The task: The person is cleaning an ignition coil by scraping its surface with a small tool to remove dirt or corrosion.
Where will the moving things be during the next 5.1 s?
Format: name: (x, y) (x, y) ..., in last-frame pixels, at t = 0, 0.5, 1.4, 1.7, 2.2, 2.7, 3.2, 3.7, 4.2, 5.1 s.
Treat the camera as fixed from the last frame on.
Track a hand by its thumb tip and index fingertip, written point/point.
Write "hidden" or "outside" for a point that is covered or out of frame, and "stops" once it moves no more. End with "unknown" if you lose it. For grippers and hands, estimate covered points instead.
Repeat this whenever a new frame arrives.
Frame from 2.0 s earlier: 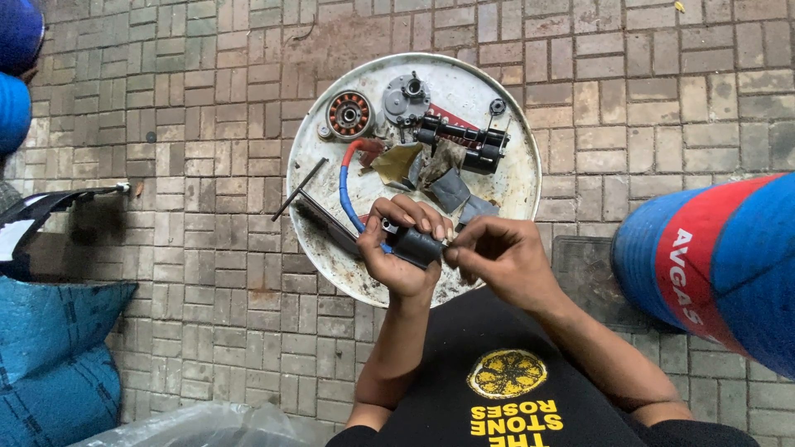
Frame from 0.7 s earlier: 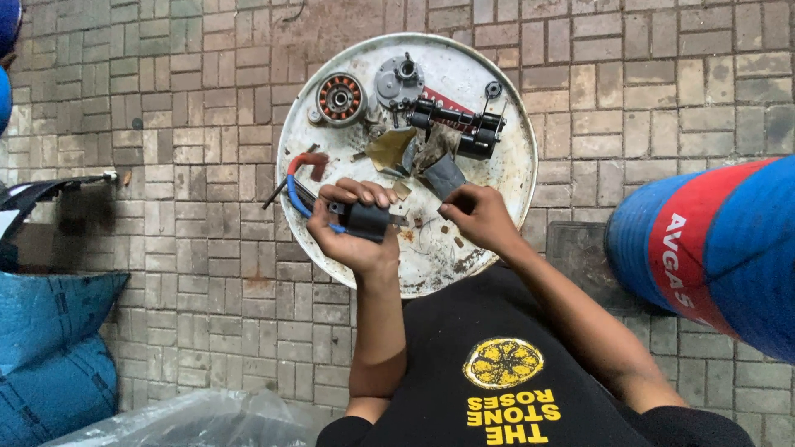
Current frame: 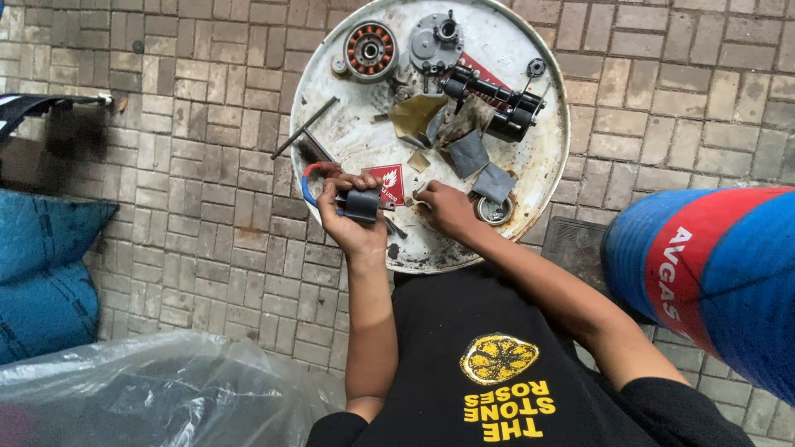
black ignition coil with blue lead and red cap: (359, 205) (357, 210) (370, 203) (392, 206) (418, 210) (419, 214) (418, 211) (418, 210) (413, 207) (420, 207)
small scrap of sandpaper: (417, 194) (424, 180) (429, 177) (432, 175) (453, 196) (454, 203) (450, 201) (456, 203) (450, 194) (457, 196)
left hand: (328, 185)/(343, 190) (328, 188)/(344, 194) (355, 177)/(357, 185) (403, 181)/(393, 182) (450, 196)/(433, 193) (447, 200)/(429, 198) (448, 196)/(428, 195) (453, 201)/(432, 198) (456, 200)/(431, 197) (454, 201)/(442, 194)
right hand: (419, 207)/(419, 200) (416, 197)/(419, 195) (411, 183)/(414, 182) (441, 183)/(442, 171) (459, 205)/(457, 195) (461, 216)/(458, 203) (449, 215)/(450, 193) (458, 212)/(457, 204) (458, 203)/(455, 198) (464, 202)/(461, 200)

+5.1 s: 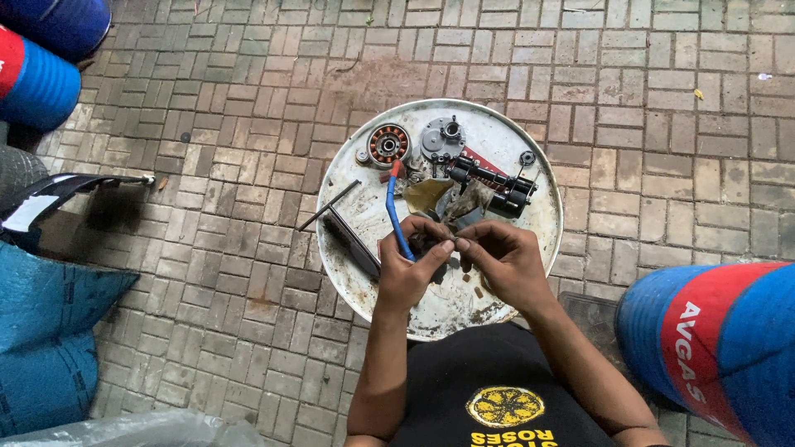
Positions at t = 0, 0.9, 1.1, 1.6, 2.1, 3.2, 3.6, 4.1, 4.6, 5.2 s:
black ignition coil with blue lead and red cap: (421, 247) (423, 248) (423, 247) (406, 257) (412, 261) (408, 271) (413, 274) (416, 274) (421, 280) (420, 281)
small scrap of sandpaper: (455, 237) (454, 237) (453, 244) (450, 263) (440, 263) (446, 271) (448, 272) (449, 276) (457, 276) (457, 274)
left hand: (451, 242)/(441, 235) (456, 241)/(437, 240) (458, 245)/(442, 240) (385, 226)/(398, 224) (378, 227)/(391, 245) (370, 242)/(385, 257) (378, 247)/(392, 260) (379, 248)/(395, 261) (389, 253)/(402, 270) (392, 259)/(403, 273)
right hand: (461, 243)/(458, 241) (467, 240)/(452, 239) (464, 251)/(454, 250) (460, 263)/(456, 254) (453, 267)/(443, 267) (456, 275)/(450, 273) (459, 286)/(451, 273) (462, 282)/(457, 274) (465, 278)/(459, 274) (464, 273)/(460, 272)

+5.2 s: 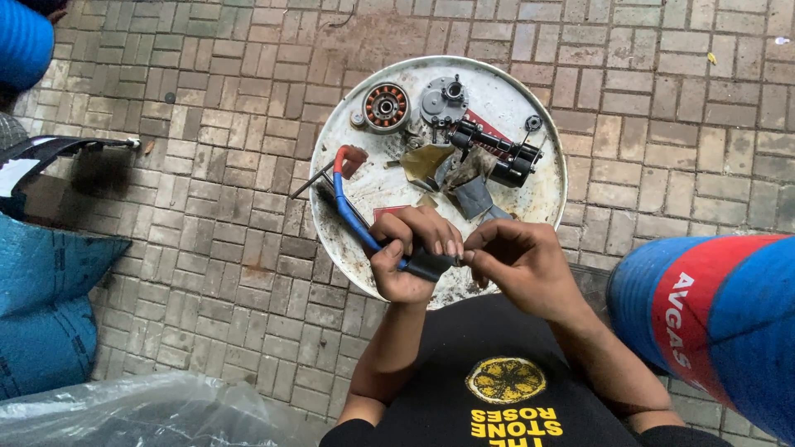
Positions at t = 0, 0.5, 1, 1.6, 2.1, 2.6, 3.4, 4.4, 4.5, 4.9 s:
left hand: (396, 242)/(407, 256) (392, 247)/(404, 261) (390, 245)/(401, 260) (395, 241)/(404, 256) (396, 238)/(404, 253) (402, 239)/(410, 254) (391, 234)/(400, 247) (384, 228)/(396, 243) (386, 227)/(396, 241) (390, 224)/(399, 240)

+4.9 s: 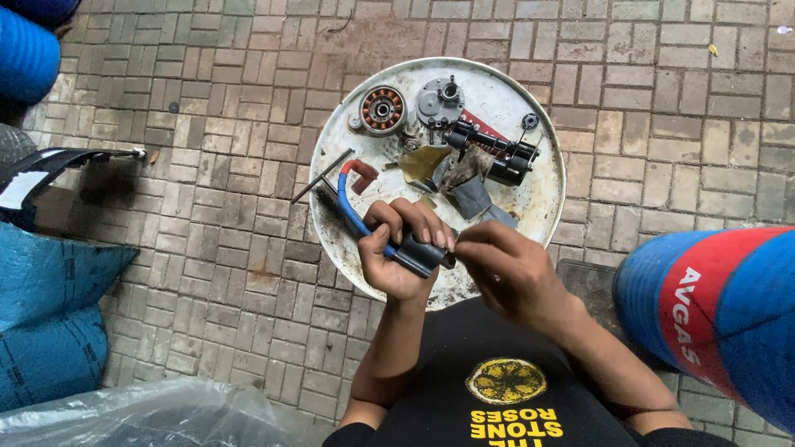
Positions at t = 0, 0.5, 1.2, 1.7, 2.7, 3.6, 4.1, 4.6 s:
black ignition coil with blue lead and red cap: (417, 255) (418, 254) (412, 252) (419, 251) (414, 251) (413, 250) (408, 242) (405, 241)
left hand: (385, 225)/(394, 241) (384, 223)/(393, 240) (375, 225)/(387, 239) (383, 223)/(394, 238) (378, 220)/(388, 235) (372, 224)/(385, 238) (368, 212)/(382, 228) (364, 213)/(379, 227)
right hand: (468, 252)/(452, 250) (459, 261)/(454, 263) (446, 267)/(452, 260) (445, 260)/(451, 258) (447, 265)/(437, 265) (438, 265)/(442, 247) (426, 278)/(430, 245) (422, 276)/(431, 240)

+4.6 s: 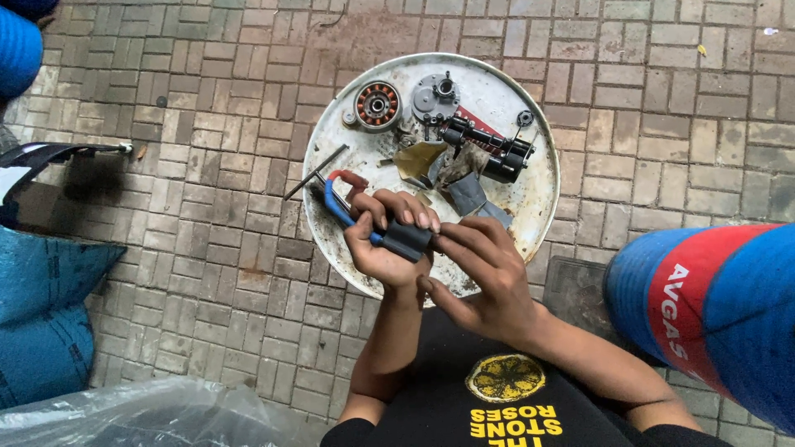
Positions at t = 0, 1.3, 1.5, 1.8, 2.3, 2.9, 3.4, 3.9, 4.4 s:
black ignition coil with blue lead and red cap: (405, 240) (399, 236) (399, 236) (392, 236) (373, 245) (369, 246) (369, 246) (373, 245) (383, 247)
left hand: (364, 211)/(379, 226) (357, 215)/(371, 219) (357, 219)/(371, 223) (352, 218)/(364, 222) (338, 213)/(351, 229) (338, 210)/(350, 228) (337, 211)/(350, 229) (346, 205)/(355, 224) (357, 205)/(364, 225)
right hand: (422, 275)/(431, 239) (410, 335)/(424, 245) (411, 334)/(423, 245) (402, 328)/(416, 245) (403, 254)/(408, 242) (402, 258)/(407, 259) (403, 255)/(406, 261) (409, 259)/(413, 263) (410, 268)/(414, 264)

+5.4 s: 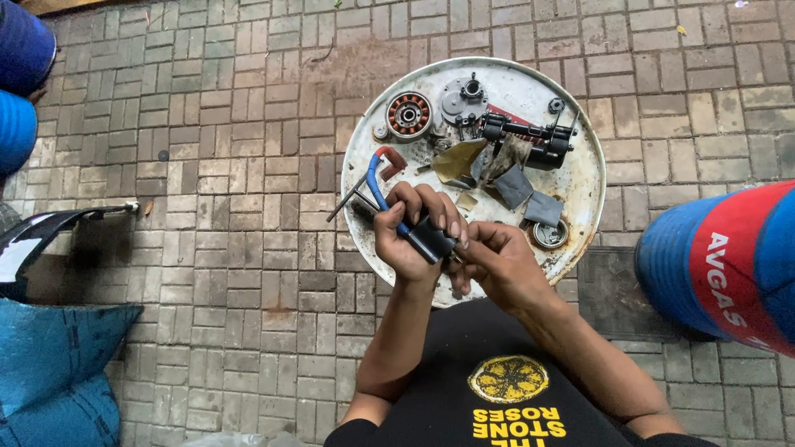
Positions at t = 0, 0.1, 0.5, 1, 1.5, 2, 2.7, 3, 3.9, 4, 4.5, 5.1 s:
small scrap of sandpaper: (458, 250) (461, 254) (462, 248) (460, 252) (459, 255) (466, 236) (457, 256) (458, 257) (459, 267) stops
left hand: (400, 204)/(407, 223) (396, 206)/(405, 226) (401, 205)/(408, 224) (398, 203)/(408, 223) (397, 205)/(408, 224) (391, 202)/(401, 218) (385, 215)/(399, 230) (387, 222)/(402, 236) (397, 220)/(410, 240) stops
right hand: (457, 244)/(456, 251) (455, 260)/(456, 255) (458, 247)/(461, 253) (459, 253)/(460, 255) (454, 258)/(457, 257) (473, 238)/(467, 237) (463, 257)/(465, 254) (460, 259)/(467, 258) stops

